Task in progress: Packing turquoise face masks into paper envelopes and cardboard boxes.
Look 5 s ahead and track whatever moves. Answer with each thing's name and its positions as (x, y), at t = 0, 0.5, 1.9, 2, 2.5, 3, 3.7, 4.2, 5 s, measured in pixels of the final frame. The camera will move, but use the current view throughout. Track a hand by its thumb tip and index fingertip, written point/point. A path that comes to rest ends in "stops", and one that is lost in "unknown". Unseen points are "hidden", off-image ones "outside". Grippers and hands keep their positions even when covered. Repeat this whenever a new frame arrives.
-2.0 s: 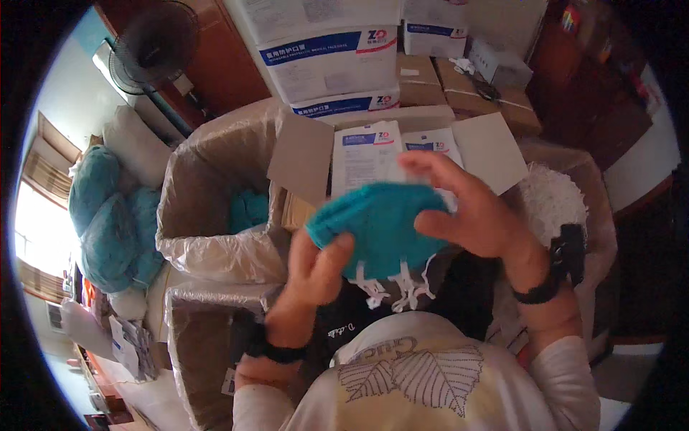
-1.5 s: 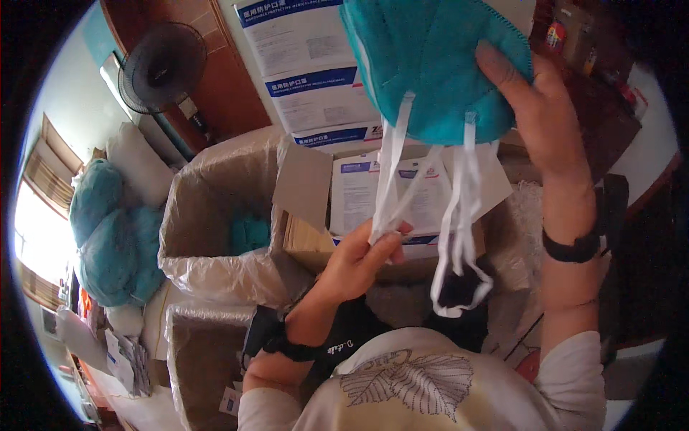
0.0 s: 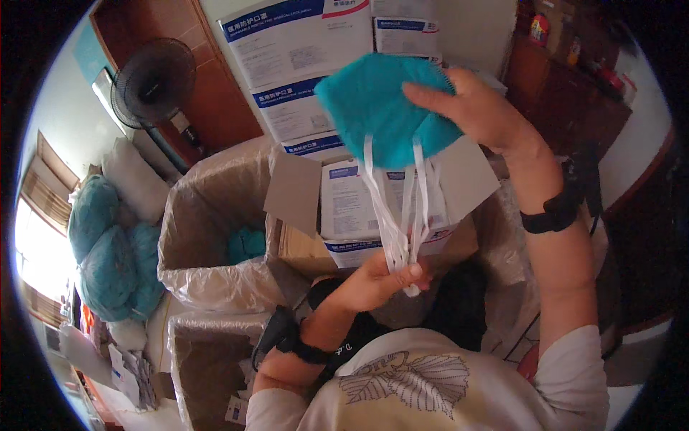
stack of turquoise face masks: (390, 110) (414, 93) (332, 271) (341, 271) (340, 274) (364, 274) (368, 304) (391, 317) (378, 267)
bunch of white elastic straps: (401, 221) (401, 204) (351, 297) (353, 294) (360, 284) (351, 286) (388, 330) (394, 338) (350, 285)
left hand: (413, 266)/(428, 258) (391, 252)/(415, 260) (334, 276)/(353, 266) (338, 275)/(357, 266) (346, 273)/(364, 268) (335, 270)/(350, 270) (402, 347)/(404, 344) (401, 362)/(404, 360) (332, 276)/(352, 265)
right hand: (409, 94)/(401, 95) (438, 77)/(431, 92) (358, 288)/(356, 301) (362, 282)/(364, 303) (374, 271)/(361, 287) (371, 286)/(375, 308) (409, 351)/(416, 350) (467, 331)/(474, 326) (358, 292)/(357, 301)

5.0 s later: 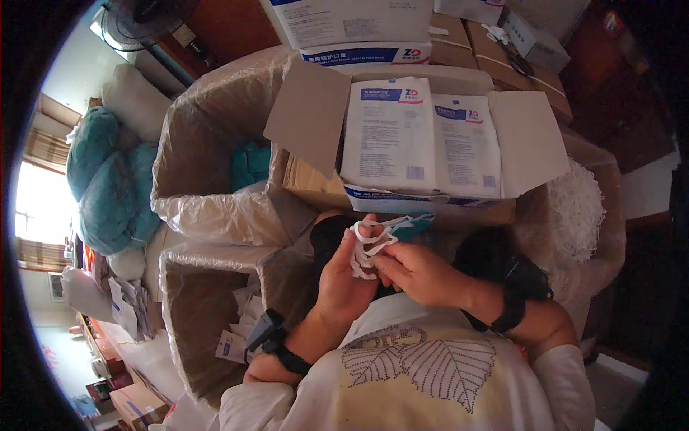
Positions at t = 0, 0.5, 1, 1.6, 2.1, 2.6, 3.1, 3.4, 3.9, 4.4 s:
stack of turquoise face masks: (407, 227) (402, 235) (399, 243) (421, 281) (424, 281) (367, 227) (391, 225) stops
bunch of white elastic straps: (368, 246) (372, 254) (387, 265) (424, 297) (423, 296) (366, 249) (371, 244) (365, 244) (369, 246) (357, 247)
left hand: (346, 231)/(373, 219) (363, 244)/(389, 235) (364, 254)/(379, 270) (441, 320)/(435, 311) (422, 312)/(424, 315) (343, 228)/(364, 220) (347, 233)/(374, 223) (352, 239)/(376, 227) (356, 244)/(376, 232) (341, 240)/(359, 228)
right hand: (378, 259)/(374, 267) (370, 272)/(373, 286) (400, 311)/(406, 308) (448, 324)/(456, 320) (495, 299)/(498, 306) (382, 284)/(374, 281) (373, 270)/(373, 276) (369, 267)/(364, 271) (372, 264)/(372, 278) (368, 262)/(365, 274)

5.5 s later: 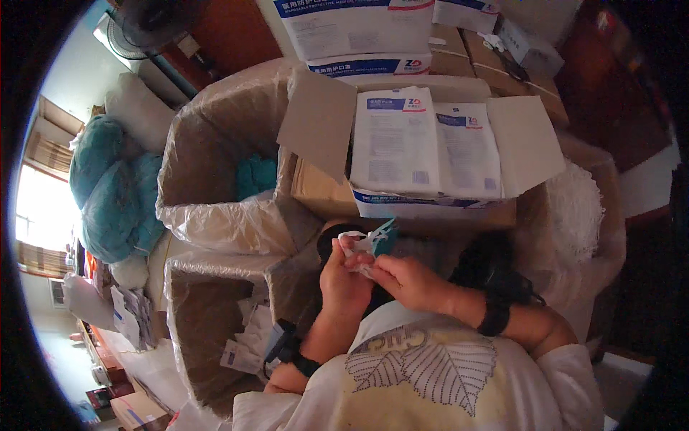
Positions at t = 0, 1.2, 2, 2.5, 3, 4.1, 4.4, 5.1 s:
stack of turquoise face masks: (383, 239) (402, 283) (380, 315) (405, 279) (411, 295) (409, 296) (418, 296) (398, 299)
bunch of white elastic straps: (361, 249) (398, 291) (359, 266) (377, 212) (381, 249) (386, 257) (392, 268) (436, 224)
left hand: (334, 239)/(348, 244) (396, 303)/(396, 304) (319, 218)/(340, 250) (277, 219)/(311, 214) (399, 304)/(397, 280) (389, 277)/(400, 266) (404, 288)/(405, 269) (381, 259)/(375, 270)
right hand: (372, 273)/(378, 277) (458, 272)/(460, 275) (397, 309)/(377, 275) (428, 271)/(409, 251) (428, 289)/(425, 270) (428, 289)/(429, 265) (432, 287)/(428, 277) (435, 225)/(419, 233)

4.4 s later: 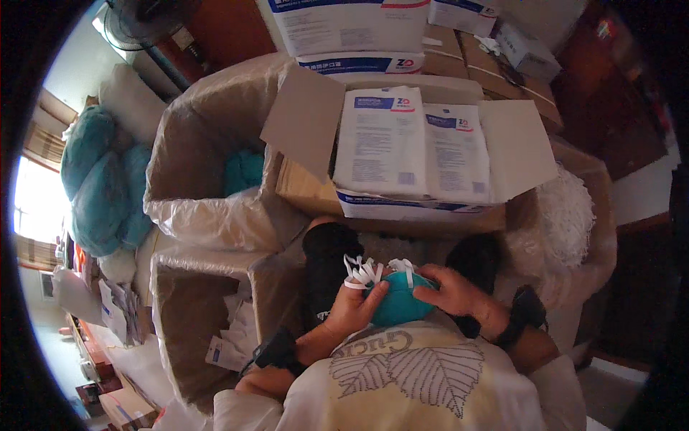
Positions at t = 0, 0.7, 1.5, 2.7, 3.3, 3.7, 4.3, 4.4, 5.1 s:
stack of turquoise face masks: (401, 298) (381, 301) (372, 304) (369, 317) (382, 318) (406, 326) (339, 278) (329, 268) hidden
bunch of white elastic straps: (375, 269) (421, 226) (510, 304) (388, 278) (375, 258) (454, 307) (618, 201) hidden hidden
left hand: (386, 290)/(388, 271) (364, 260)/(358, 271) (355, 270)/(358, 283) (380, 269)/(380, 263) (371, 272)/(381, 285) (406, 300)/(403, 307) (311, 255)/(336, 252) (299, 249)/(324, 242) (192, 142)/(192, 134)
right hand: (415, 290)/(412, 279) (420, 227)/(403, 235) (504, 308)/(507, 309) (384, 304)/(377, 290) (390, 265)/(383, 268) (446, 307)/(444, 325) (595, 209)/(601, 203) (593, 216)/(600, 212) (534, 143)/(520, 137)

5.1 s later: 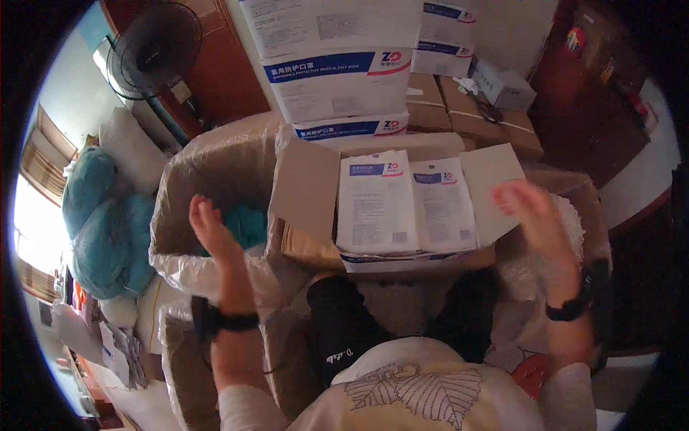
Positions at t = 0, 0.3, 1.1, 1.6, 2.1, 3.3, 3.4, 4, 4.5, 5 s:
stack of white paper mask envelopes: (376, 201) (375, 197) (370, 194) (368, 189) (372, 197) (348, 245) (338, 256) (331, 291) (369, 349) (363, 369)
left hand: (202, 205)/(200, 196) (366, 257)/(365, 231) (361, 252)/(357, 228) (364, 252)/(359, 229) (360, 250)/(355, 229) (321, 262)/(294, 238) (308, 276)/(287, 252) (311, 307)/(287, 286) (358, 338)/(357, 314) (358, 334)/(357, 340)
right hand: (510, 191)/(498, 187) (401, 215)/(394, 207) (383, 219)/(391, 210) (376, 210)/(380, 204) (394, 207)/(386, 207) (414, 267)/(417, 253) (402, 285)/(408, 269) (380, 312)/(380, 301) (385, 331)/(388, 320) (372, 338)/(378, 328)

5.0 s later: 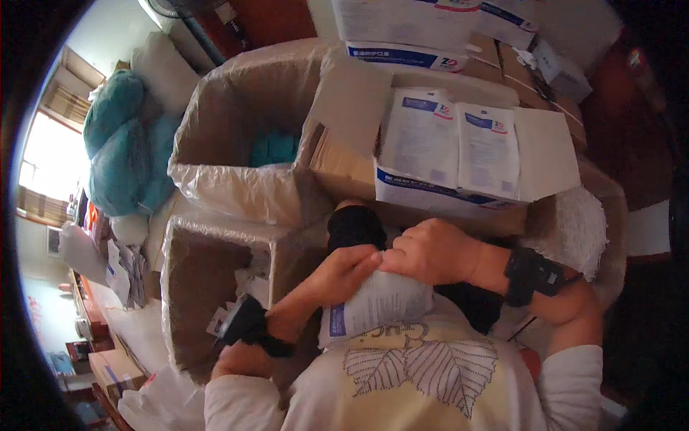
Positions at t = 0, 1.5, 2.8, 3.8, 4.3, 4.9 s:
stack of white paper mask envelopes: (375, 304) (380, 313) (371, 286) (363, 292) (357, 293) (351, 305)
bunch of turquoise face masks: hidden (404, 290) (430, 287) (417, 289) (400, 266) (399, 275)
left hand: (380, 262)/(376, 270) (382, 260)/(385, 267) (364, 264)/(363, 258) (365, 256)/(362, 250) (343, 250)/(342, 257) (336, 262)/(335, 267)
right hand: (394, 269)/(402, 260) (447, 321)/(462, 315) (404, 267)/(400, 256) (395, 266)/(402, 262) (412, 233)/(410, 231) (398, 245)/(408, 243)

